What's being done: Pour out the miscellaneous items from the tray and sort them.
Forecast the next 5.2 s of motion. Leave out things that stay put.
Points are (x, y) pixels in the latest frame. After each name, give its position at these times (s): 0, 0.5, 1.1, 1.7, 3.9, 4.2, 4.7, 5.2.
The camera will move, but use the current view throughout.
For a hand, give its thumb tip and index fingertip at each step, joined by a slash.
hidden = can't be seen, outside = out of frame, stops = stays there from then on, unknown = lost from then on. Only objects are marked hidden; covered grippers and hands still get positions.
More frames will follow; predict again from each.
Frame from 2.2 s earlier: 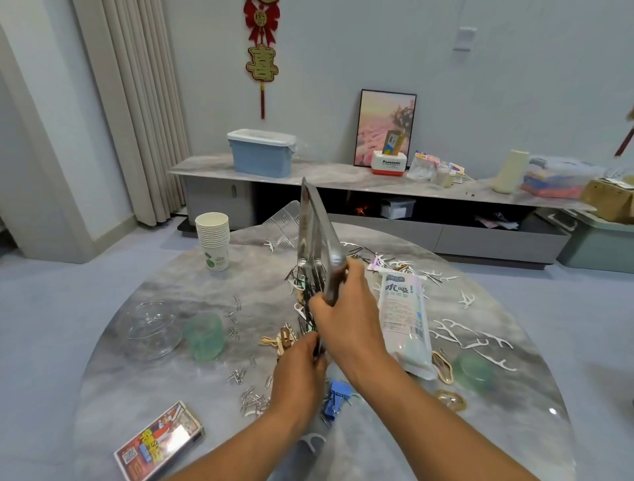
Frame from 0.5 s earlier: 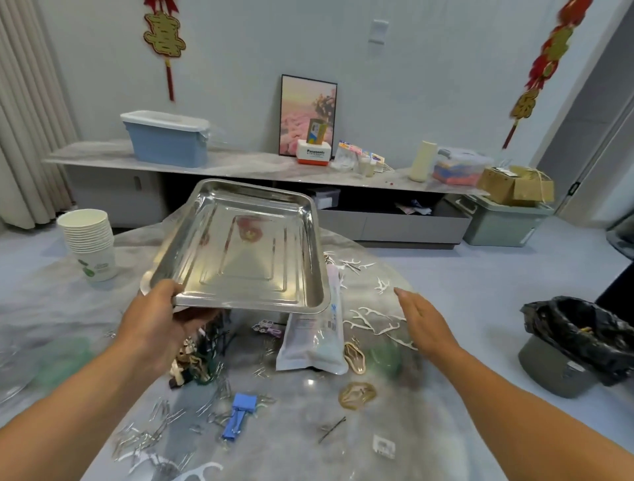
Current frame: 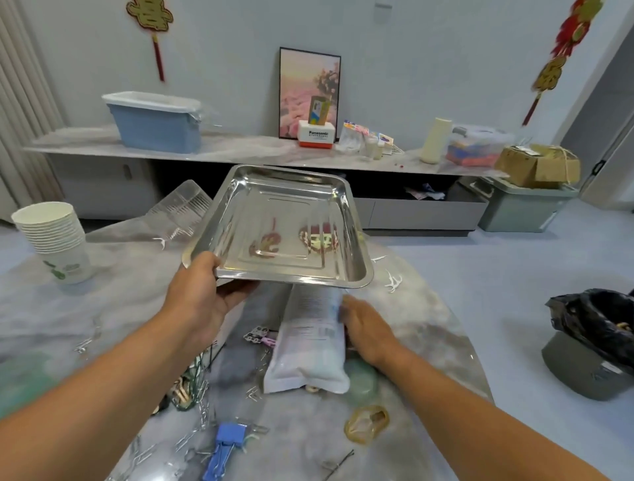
stainless steel tray: (282, 226) (286, 149) (279, 157) (282, 148) (317, 235) stops
white plastic packet of straws: (310, 337) (265, 319) (265, 319) (265, 319) (265, 319) (265, 319) (264, 378) (251, 281)
pile of floss picks, hairpins and clips: (193, 382) (193, 382) (301, 319) (270, 298) (230, 299) (239, 322) (242, 338) (242, 338)
left hand: (221, 264)/(231, 251) (231, 172)/(240, 170) (232, 174)/(238, 172) (222, 158)/(230, 154) (296, 270)/(279, 271) (266, 272)/(250, 254) (232, 339)/(207, 317) (246, 247)/(247, 256)
right hand: (343, 303)/(328, 312) (380, 253)/(385, 253) (277, 260)/(266, 263) (274, 224)/(276, 220) (284, 310)/(275, 309) (280, 308)/(263, 293) (235, 357)/(269, 326) (255, 256)/(261, 267)

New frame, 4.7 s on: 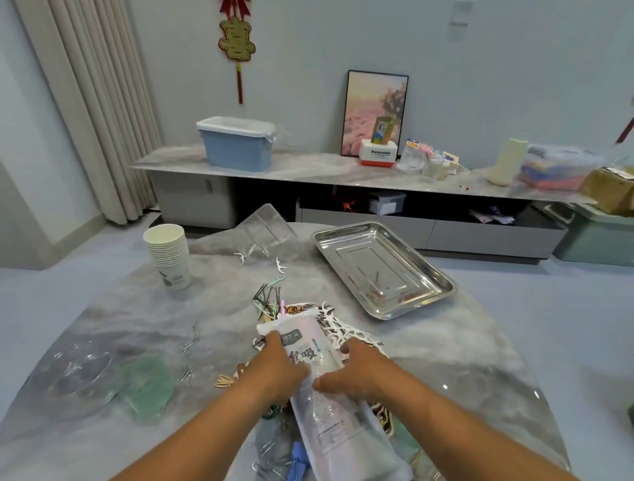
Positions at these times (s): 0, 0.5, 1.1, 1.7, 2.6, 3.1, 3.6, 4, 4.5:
white plastic packet of straws: (332, 402) (327, 312) (370, 264) (356, 258) (369, 270) stops
clear divided organizer: (266, 230) (266, 230) (266, 230) (266, 230) (266, 230) (270, 228) (304, 207) (314, 210) (294, 218)
left hand: (307, 363)/(285, 337) (325, 280)/(324, 287) (284, 289)/(273, 278) (272, 284)/(254, 266) (258, 248)/(241, 223) (273, 242)/(249, 217) (269, 203)/(268, 210) (284, 246)/(279, 235) (295, 291)/(301, 275)
right hand: (313, 382)/(338, 353) (337, 294)/(338, 301) (387, 271)/(401, 264) (345, 257)/(347, 250) (285, 261)/(278, 263) (287, 249)/(297, 245) (318, 207)/(311, 205) (335, 220)/(324, 216) (319, 226)/(307, 221)

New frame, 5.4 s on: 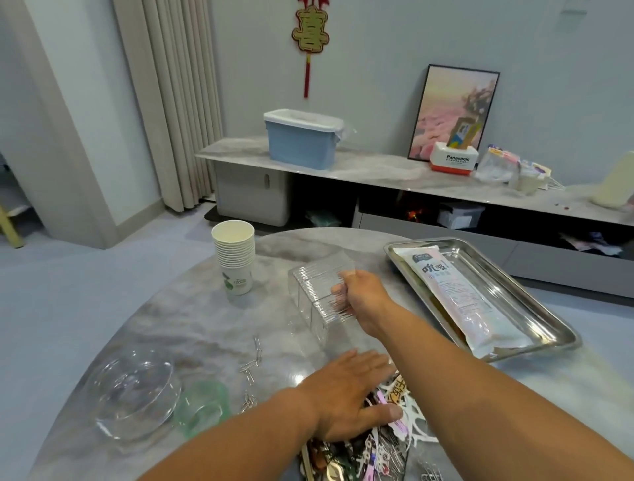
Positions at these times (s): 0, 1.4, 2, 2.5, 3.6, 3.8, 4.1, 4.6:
pile of floss picks, hairpins and clips: (376, 436) (421, 476) outside outside (383, 439) (377, 440) (364, 432) (360, 439)
left hand: (401, 406)/(401, 358) outside/(352, 443) outside outside (346, 422)/(315, 367) (347, 431)/(338, 384) (305, 351)/(267, 323) (329, 383)/(327, 348)
right hand: (346, 278)/(335, 278) outside outside outside (446, 372)/(453, 370) (417, 394)/(411, 385) (407, 354)/(419, 334) (380, 376)/(371, 346)

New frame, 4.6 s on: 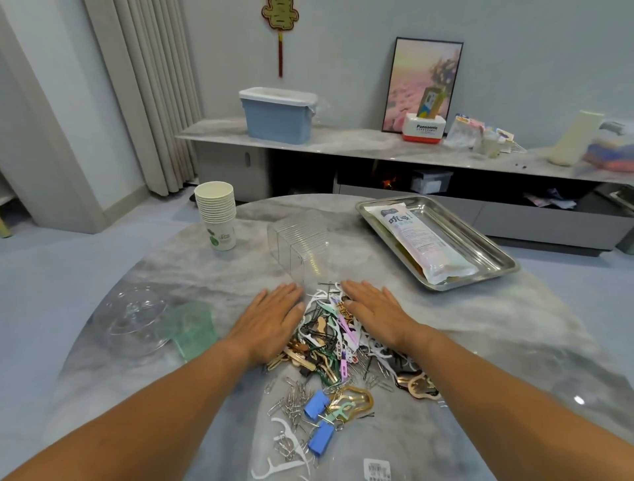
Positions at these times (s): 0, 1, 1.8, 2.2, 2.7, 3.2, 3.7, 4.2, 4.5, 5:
tall green plastic cup: (191, 330) (191, 330) (191, 330) (191, 330) (191, 330) (288, 339) (384, 347) (415, 346) stops
short green plastic lid: (478, 386) (478, 386) (478, 386) (438, 396) (387, 445) (395, 438) (421, 413) (470, 384) (486, 396) (486, 396)
pile of floss picks, hairpins and clips: (332, 347) (333, 395) (350, 453) (345, 455) outside outside outside outside outside outside
left hand: (303, 304)/(303, 282) (320, 340)/(328, 314) (298, 376)/(282, 334) (330, 386)/(331, 346) (333, 405)/(327, 354) (193, 339)/(223, 303) (367, 349)/(395, 329) (335, 328)/(305, 289) (274, 352)/(242, 330) outside/(355, 460)
right hand: (348, 299)/(341, 280) (342, 338)/(320, 326) (496, 332)/(480, 329) (430, 353)/(410, 340) (358, 393)/(333, 382) (344, 382)/(354, 351) (416, 427)/(412, 379) (458, 384)/(469, 345) (396, 373)/(399, 340) (370, 458)/(372, 394)

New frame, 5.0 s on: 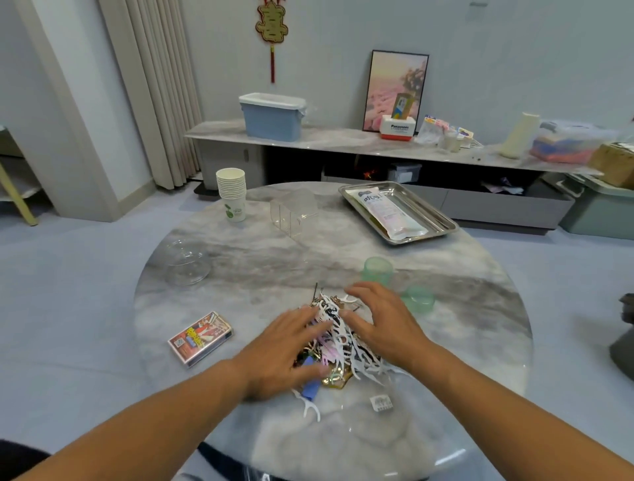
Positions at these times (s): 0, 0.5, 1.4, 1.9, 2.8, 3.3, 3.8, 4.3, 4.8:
colorful card box: (200, 337) (200, 337) (200, 337) (200, 337) (181, 346) (222, 281) (262, 257) (247, 263) (247, 263)
round clear plastic container: (185, 261) (185, 261) (185, 261) (185, 261) (185, 261) (185, 261) (185, 261) (191, 261) (214, 272)
clear lid with barcode sticker: (379, 403) (378, 377) (376, 335) (439, 338) stops
pile of floss picks, hairpins and clips: (332, 345) (326, 336) (332, 326) (316, 317) stops
left hand: (330, 365)/(333, 316) (326, 371)/(323, 317) (335, 361)/(324, 306) (318, 342)/(302, 304) (248, 316)/(223, 294) (272, 275)/(263, 254) (266, 250)/(258, 235) (221, 259)/(184, 237) (234, 279)/(215, 247)
right hand: (341, 309)/(344, 286) (348, 437)/(344, 333) (385, 328)/(377, 323) (467, 323)/(459, 325) (343, 333)/(353, 312) (341, 317)/(349, 298) (324, 314)/(330, 294) (315, 309)/(319, 291) (315, 314)/(319, 293)

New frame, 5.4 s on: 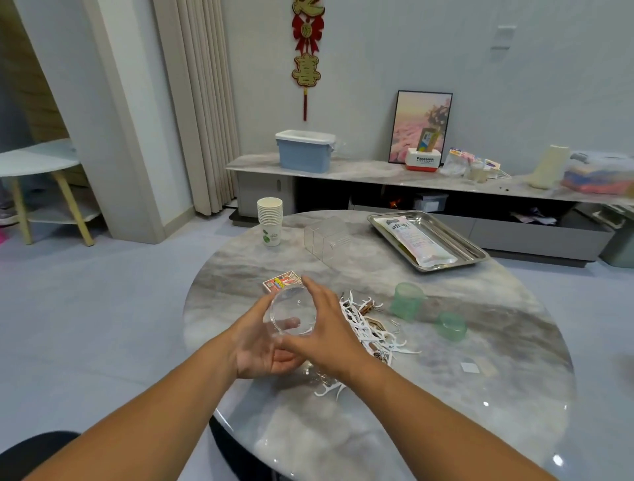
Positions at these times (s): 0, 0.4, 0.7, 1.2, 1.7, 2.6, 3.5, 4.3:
clear divided organizer: (325, 240) (325, 240) (325, 240) (325, 240) (325, 240) (333, 238) (340, 275) (340, 275)
round clear plastic container: (292, 311) (269, 323) (244, 318) stops
pile of floss picks, hairpins and clips: (365, 335) (365, 335) (365, 335) (347, 340) (351, 336) (351, 331) (354, 357) (360, 385)
left hand: (287, 290)/(299, 322) (251, 313)/(253, 318) (216, 325)/(224, 327) (329, 342)/(325, 314) (343, 300)/(332, 274) (371, 297)/(378, 292) (334, 314)/(337, 302) (359, 345)/(367, 332)
right hand: (279, 339)/(302, 274) (287, 340)/(307, 295) (340, 334)/(352, 310) (379, 331)/(387, 319) (367, 301)/(371, 298) (343, 240)/(345, 242) (367, 296)/(363, 300) (372, 365)/(370, 341)

